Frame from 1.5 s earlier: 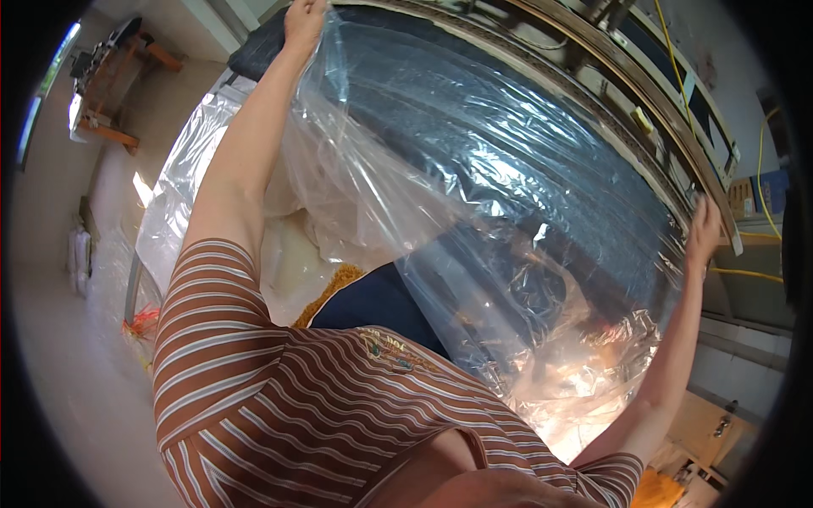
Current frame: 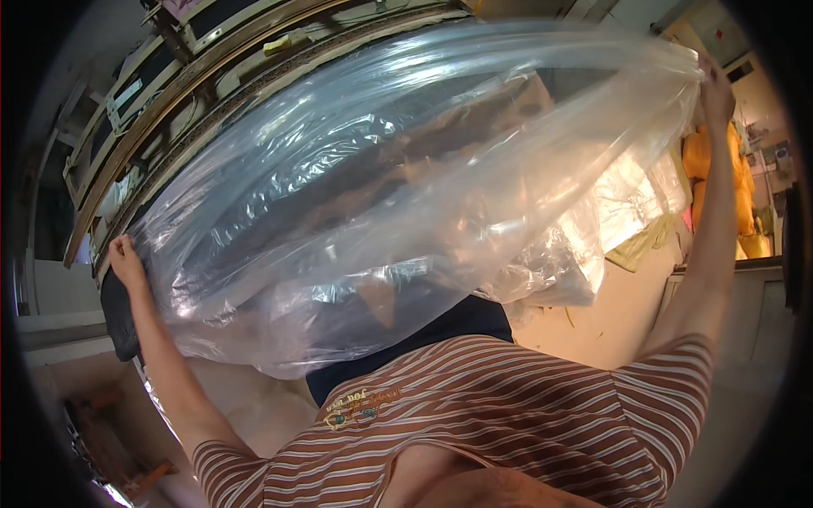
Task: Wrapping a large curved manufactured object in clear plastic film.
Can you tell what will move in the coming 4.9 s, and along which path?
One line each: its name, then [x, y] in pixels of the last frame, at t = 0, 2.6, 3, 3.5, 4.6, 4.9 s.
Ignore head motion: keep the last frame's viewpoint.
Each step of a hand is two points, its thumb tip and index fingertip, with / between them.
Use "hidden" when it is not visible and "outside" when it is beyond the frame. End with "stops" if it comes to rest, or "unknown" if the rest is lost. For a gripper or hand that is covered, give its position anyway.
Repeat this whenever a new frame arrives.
large clear plastic film sheet: [406, 197] [275, 224] [269, 225] [317, 204] [324, 228] [305, 243]
left hand: [123, 236]/[123, 237] [91, 262]/[90, 269] [78, 296]/[83, 294] [70, 346]/[70, 351] [156, 361]/[155, 365] [154, 387]/[154, 389]
right hand: [699, 61]/[703, 56] [454, 0]/[463, 2] outside [456, 48]/[464, 43] [389, 91]/[379, 61] [364, 117]/[352, 84]

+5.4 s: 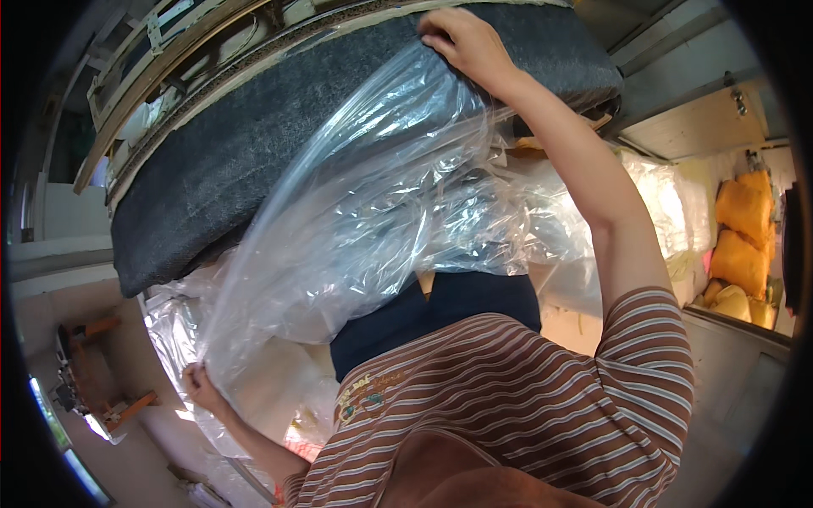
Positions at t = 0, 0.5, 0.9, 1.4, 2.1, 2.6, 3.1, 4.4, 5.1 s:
large clear plastic film sheet: [368, 216] [336, 177] [333, 154] [343, 142] [356, 160] [386, 160] [400, 171] [372, 196] [422, 141]
left hand: [198, 365]/[197, 366] [120, 230]/[123, 225] [137, 153]/[136, 154] [136, 158]/[136, 172] [133, 209]/[127, 206] [421, 245]/[428, 225] [406, 245]/[410, 232] unknown
right hand: [428, 39]/[427, 27] outside outside outside [493, 15]/[491, 19] [534, 25]/[527, 35] [559, 27]/[545, 48] [524, 202]/[528, 196] [571, 32]/[582, 20]

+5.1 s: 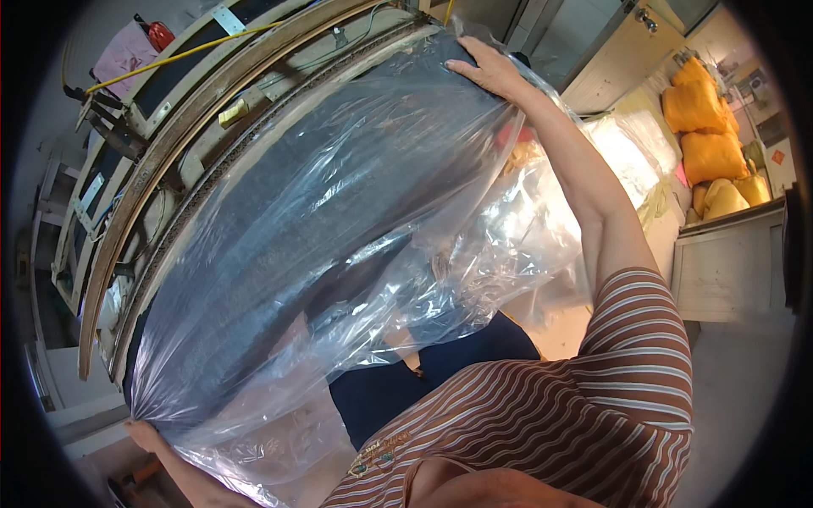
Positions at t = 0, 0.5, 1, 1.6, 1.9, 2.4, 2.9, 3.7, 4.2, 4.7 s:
large clear plastic film sheet: [356, 241] [350, 255] [435, 232] [420, 228] [469, 243] [546, 298] [464, 313] [295, 365] [277, 350] [245, 393]
left hand: [130, 417]/[127, 419] [118, 341]/[113, 327] [254, 224]/[254, 192] [219, 254]/[212, 222] [215, 247]/[210, 218] [589, 314]/[593, 282] [193, 263]/[169, 260] [192, 391]/[171, 387] [139, 323]/[137, 318] [166, 425]/[165, 424]
right hand: [453, 59]/[460, 38] [440, 54]/[447, 35] [569, 110]/[571, 103] [545, 226]/[539, 224] [637, 228]/[633, 223] [611, 278]/[615, 270] [524, 375]/[509, 386] [252, 339]/[235, 327] [244, 331]/[211, 300] [272, 280]/[282, 275]

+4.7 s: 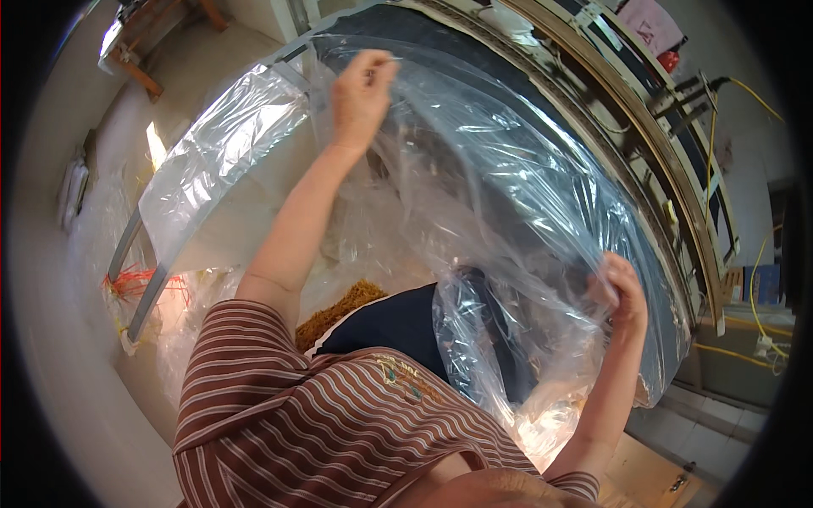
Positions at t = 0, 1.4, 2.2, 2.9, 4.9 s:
large clear plastic film sheet: [489, 216] [564, 315] [515, 294] [544, 284] [551, 321]
left hand: [393, 67]/[391, 66] [323, 4]/[312, 1] [176, 10]/[176, 13] outside [496, 67]/[492, 62]
right hand: [607, 272]/[599, 273] [679, 406]/[676, 400] [639, 321]/[652, 309] [732, 322]/[731, 313] [651, 348]/[666, 343]

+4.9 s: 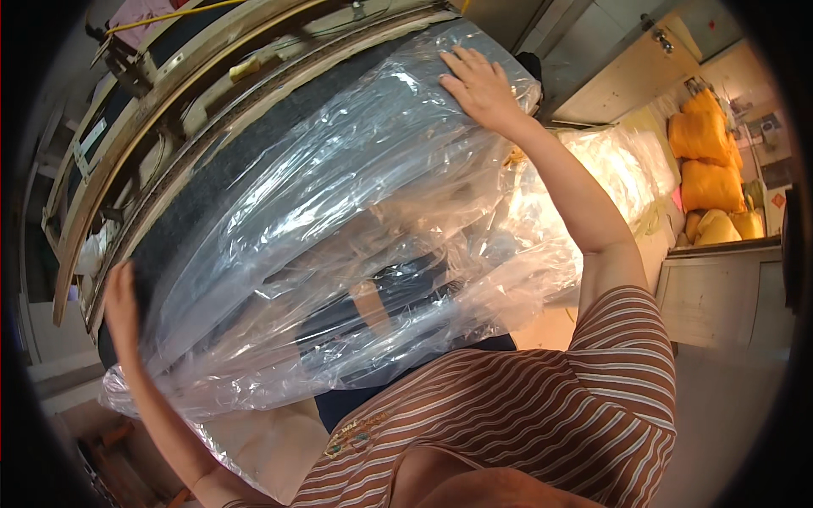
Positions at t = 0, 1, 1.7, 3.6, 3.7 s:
large clear plastic film sheet: [362, 235] [355, 295] [291, 256] [268, 287] [266, 293]
left hand: [115, 294]/[115, 288] [188, 459]/[183, 456] [93, 297]/[96, 294] [223, 342]/[203, 344] [225, 369]/[208, 373]
right hand: [436, 82]/[439, 54] [392, 77]/[390, 67] [375, 20]/[378, 18] [349, 126]/[325, 101] [350, 123]/[325, 98]

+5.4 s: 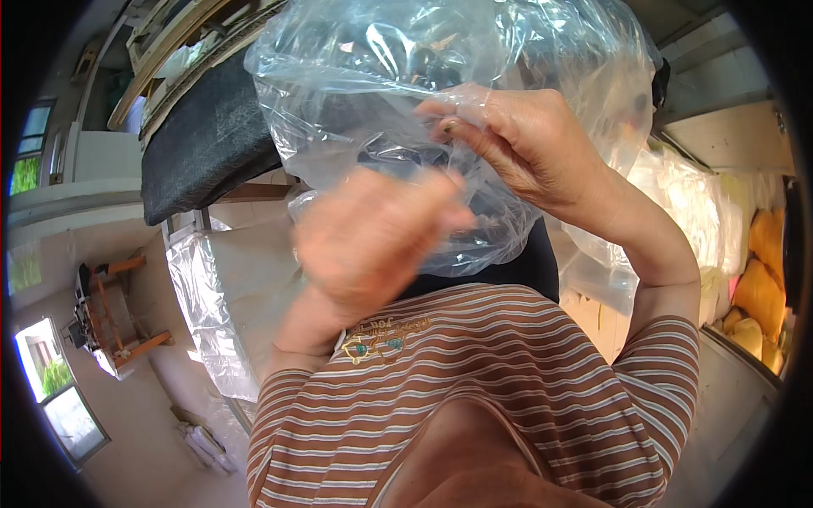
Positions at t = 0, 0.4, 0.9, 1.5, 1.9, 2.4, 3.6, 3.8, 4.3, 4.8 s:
large clear plastic film sheet: [457, 108] [414, 142] [365, 149] [522, 189] [507, 119] [413, 136] [361, 128] [325, 177] [353, 191] [349, 180]
left hand: [463, 209]/[459, 166] [374, 128]/[359, 116] [46, 368]/[40, 355] [163, 142]/[159, 143] [155, 185]/[151, 187] [158, 162]/[152, 161] [153, 138]/[156, 141] [154, 145]/[157, 144] [150, 143]/[154, 145] [149, 140]/[151, 144]
right hand: [455, 129]/[452, 111] [451, 94]/[456, 51] [530, 150]/[545, 141] [765, 212]/[768, 209] [627, 36]/[624, 17] [638, 16]/[637, 27] [289, 264]/[296, 259] [415, 95]/[433, 69] [501, 193]/[486, 205] [537, 120]/[531, 108]

